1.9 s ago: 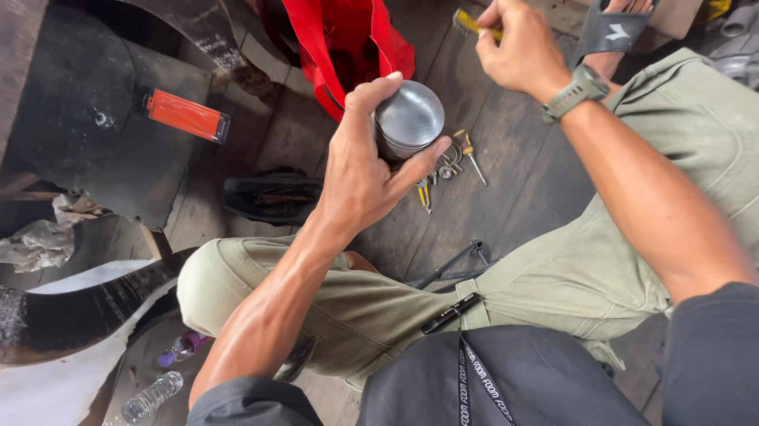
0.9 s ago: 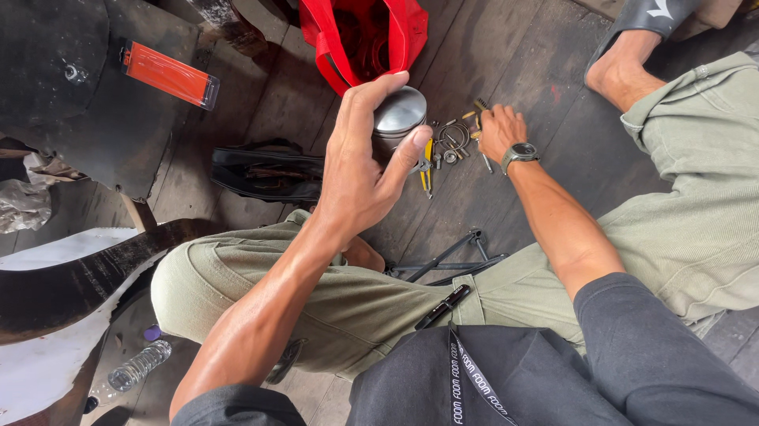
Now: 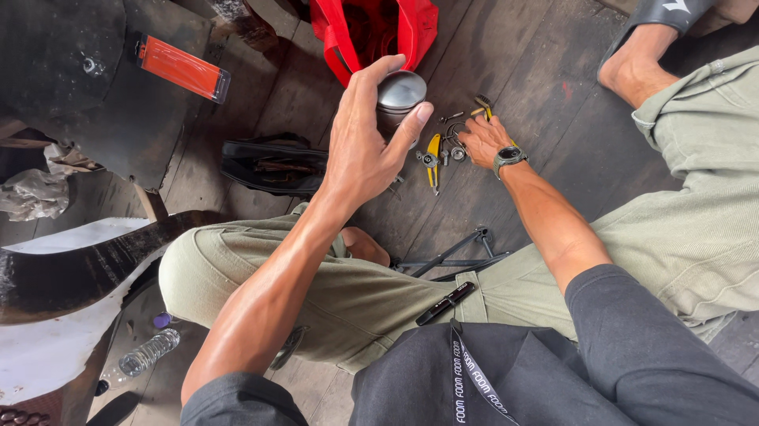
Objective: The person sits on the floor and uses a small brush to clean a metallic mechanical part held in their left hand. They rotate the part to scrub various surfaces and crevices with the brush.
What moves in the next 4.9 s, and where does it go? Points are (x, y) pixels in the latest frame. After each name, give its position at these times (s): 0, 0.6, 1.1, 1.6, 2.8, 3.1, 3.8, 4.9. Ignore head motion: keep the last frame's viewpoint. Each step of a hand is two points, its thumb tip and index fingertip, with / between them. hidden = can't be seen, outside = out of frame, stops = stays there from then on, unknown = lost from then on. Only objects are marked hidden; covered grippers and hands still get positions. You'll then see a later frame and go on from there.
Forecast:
silver metal piston: (401, 96) (421, 127) (403, 131) (402, 131) (385, 126) stops
yellow-handled wire brush: (490, 116) (490, 116) (490, 116) (490, 116) (499, 108) (506, 91) outside (595, 17)
small grey metal engine part: (427, 159) (427, 159) (427, 159) (434, 153) (445, 95) (449, 59) hidden hidden
left hand: (424, 107)/(403, 62) (426, 145)/(423, 104) (410, 149)/(400, 117) (410, 148)/(398, 118) (433, 106)/(432, 94) (444, 91)/(436, 60) (457, 85)/(451, 18) (450, 77)/(460, 53)
right hand: (470, 142)/(468, 143) (464, 143)/(466, 140) (460, 144)/(462, 141) (428, 170)/(436, 154) (496, 119)/(501, 109) (503, 104)/(513, 99) outside (484, 98)/(509, 113)

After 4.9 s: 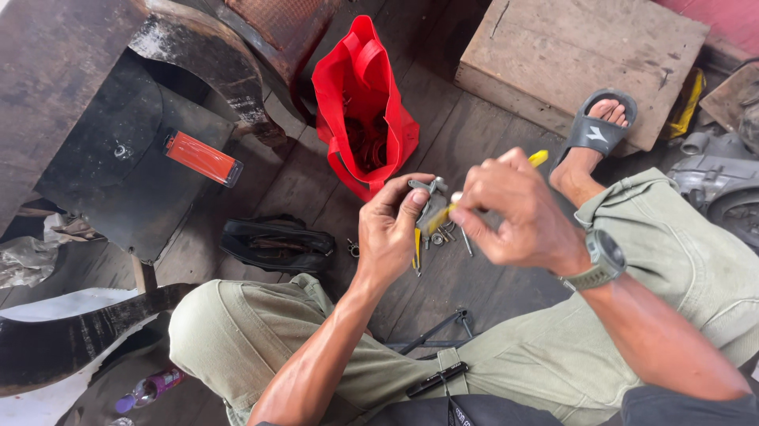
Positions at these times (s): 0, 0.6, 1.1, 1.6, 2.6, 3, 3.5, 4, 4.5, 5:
yellow-handled wire brush: (484, 194) (491, 184) (430, 192) (425, 188) (425, 202) (445, 187) (440, 195) (456, 181) (458, 179) (455, 191)
small grey metal engine part: (431, 198) (432, 206) (409, 212) (400, 216) (407, 219) (408, 216) stops
left hand: (424, 189)/(432, 173) (425, 196)/(433, 184) (403, 199)/(415, 199) (400, 203)/(414, 204) (402, 204)/(416, 199) stops
right hand: (449, 207)/(468, 218) (459, 198)/(473, 207) (430, 216)/(444, 225) (430, 210)/(442, 220) (427, 231)/(436, 237) (441, 208)/(451, 217) (438, 225)/(449, 232) (449, 204)/(460, 209) (448, 201)/(459, 207) (444, 213)/(454, 222)

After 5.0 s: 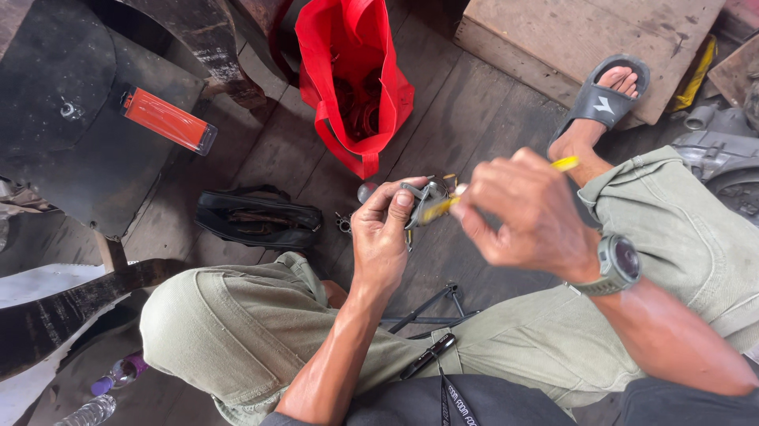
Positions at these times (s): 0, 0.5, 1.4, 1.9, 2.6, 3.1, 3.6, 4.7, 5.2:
yellow-handled wire brush: (496, 189) (493, 196) (529, 161) (533, 157) (500, 179) (518, 171) (554, 141) (545, 143) (528, 160)
left hand: (409, 188)/(422, 176) (406, 188)/(420, 176) (412, 191)/(426, 182) (412, 193)/(424, 186) (410, 193)/(425, 183) (410, 194)/(421, 183) (414, 197)/(429, 183) (431, 211)/(416, 199) (438, 213)/(424, 199)
right hand: (457, 200)/(467, 210) (452, 211)/(465, 220) (485, 164)/(492, 172) (486, 157)/(497, 165) (463, 188)/(473, 198) (469, 182)/(492, 191) (506, 153)/(517, 165) (493, 154)/(510, 172) (480, 177)/(497, 192)

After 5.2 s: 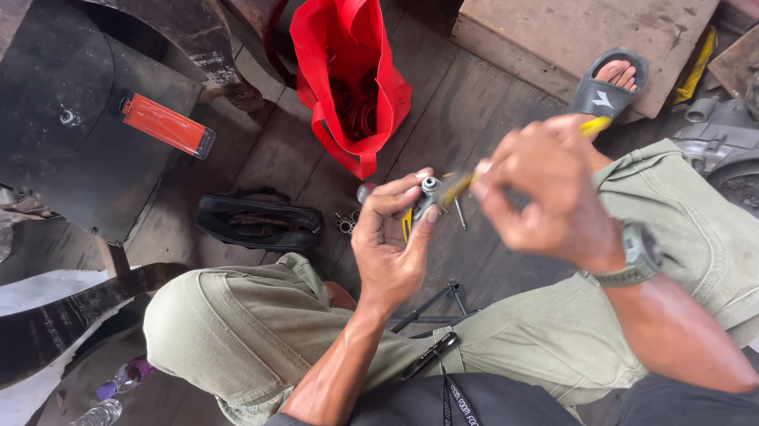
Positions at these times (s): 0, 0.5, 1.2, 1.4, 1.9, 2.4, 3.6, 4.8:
yellow-handled wire brush: (522, 159) (507, 177) (552, 141) (537, 152) (507, 174) (523, 164) (518, 162) (523, 148)
left hand: (433, 213)/(418, 199) (427, 218)/(415, 204) (427, 213)/(412, 202) (427, 212)/(413, 201) (428, 212)/(416, 203) (427, 207)/(415, 195) (415, 202)/(409, 182) (402, 194)/(408, 160)
right hand: (474, 177)/(491, 191) (463, 198)/(473, 201) (499, 147)/(515, 166) (485, 157)/(509, 190) (462, 190)/(477, 198) (476, 181)/(488, 192) (468, 173)/(489, 194) (488, 161)/(498, 161)

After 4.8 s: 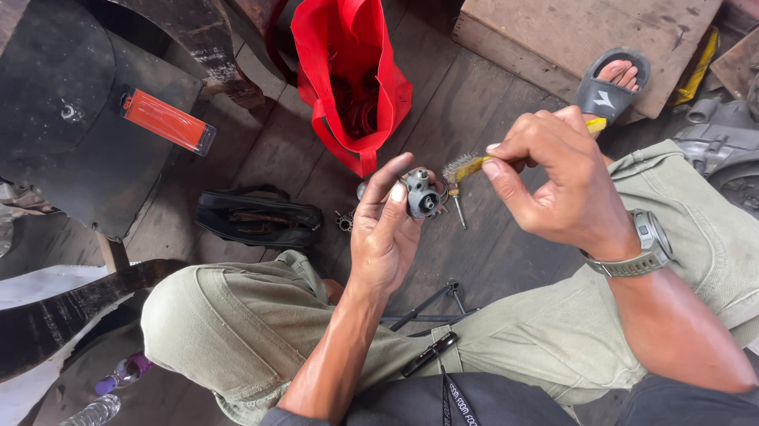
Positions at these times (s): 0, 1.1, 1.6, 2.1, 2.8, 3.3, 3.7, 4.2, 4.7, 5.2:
yellow-handled wire brush: (524, 147) (496, 167) (500, 161) (496, 161) (481, 182) (509, 165) (502, 162) (489, 169) (486, 174) (485, 174)
left hand: (402, 192)/(408, 158) (417, 205)/(419, 171) (419, 206)/(415, 182) (418, 208)/(411, 196) (417, 214)/(409, 199) (399, 203)/(395, 180) (416, 207)/(398, 202) (422, 209)/(403, 204) (429, 210)/(411, 170) (427, 208)/(410, 173)
right hand: (489, 160)/(498, 160) (467, 184)/(483, 182) (466, 175)/(482, 182) (464, 177)/(483, 186) (448, 199)/(466, 203) (488, 171)/(498, 165) (473, 174)/(493, 179) (459, 180)/(480, 187) (454, 186)/(473, 193) (455, 185)/(471, 190)

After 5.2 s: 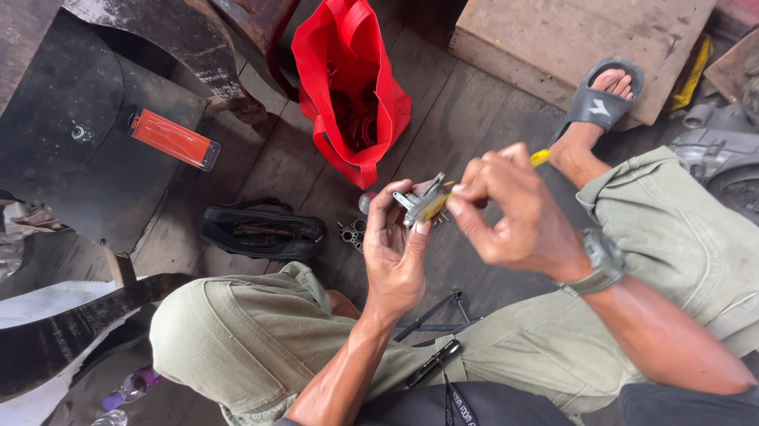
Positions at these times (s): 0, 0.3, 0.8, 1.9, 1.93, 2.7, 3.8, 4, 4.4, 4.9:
yellow-handled wire brush: (482, 186) (489, 181) (482, 188) (484, 189) (488, 184) (490, 191) (486, 201) (485, 205) (499, 195) (497, 186)
left hand: (426, 220)/(410, 186) (424, 223)/(409, 187) (431, 223)/(416, 189) (425, 222)/(409, 189) (423, 221)/(407, 188) (419, 222)/(405, 183) (420, 220)/(406, 182) (432, 221)/(418, 181) (420, 216)/(404, 178) (392, 204)/(403, 175)
right hand: (453, 197)/(468, 201) (459, 191)/(476, 195) (450, 202)/(466, 207) (451, 201)/(466, 204) (457, 194)/(472, 198) (452, 193)/(469, 202) (455, 193)/(466, 207) (452, 198)/(462, 211) (463, 187)/(474, 197) (482, 174)/(482, 172)

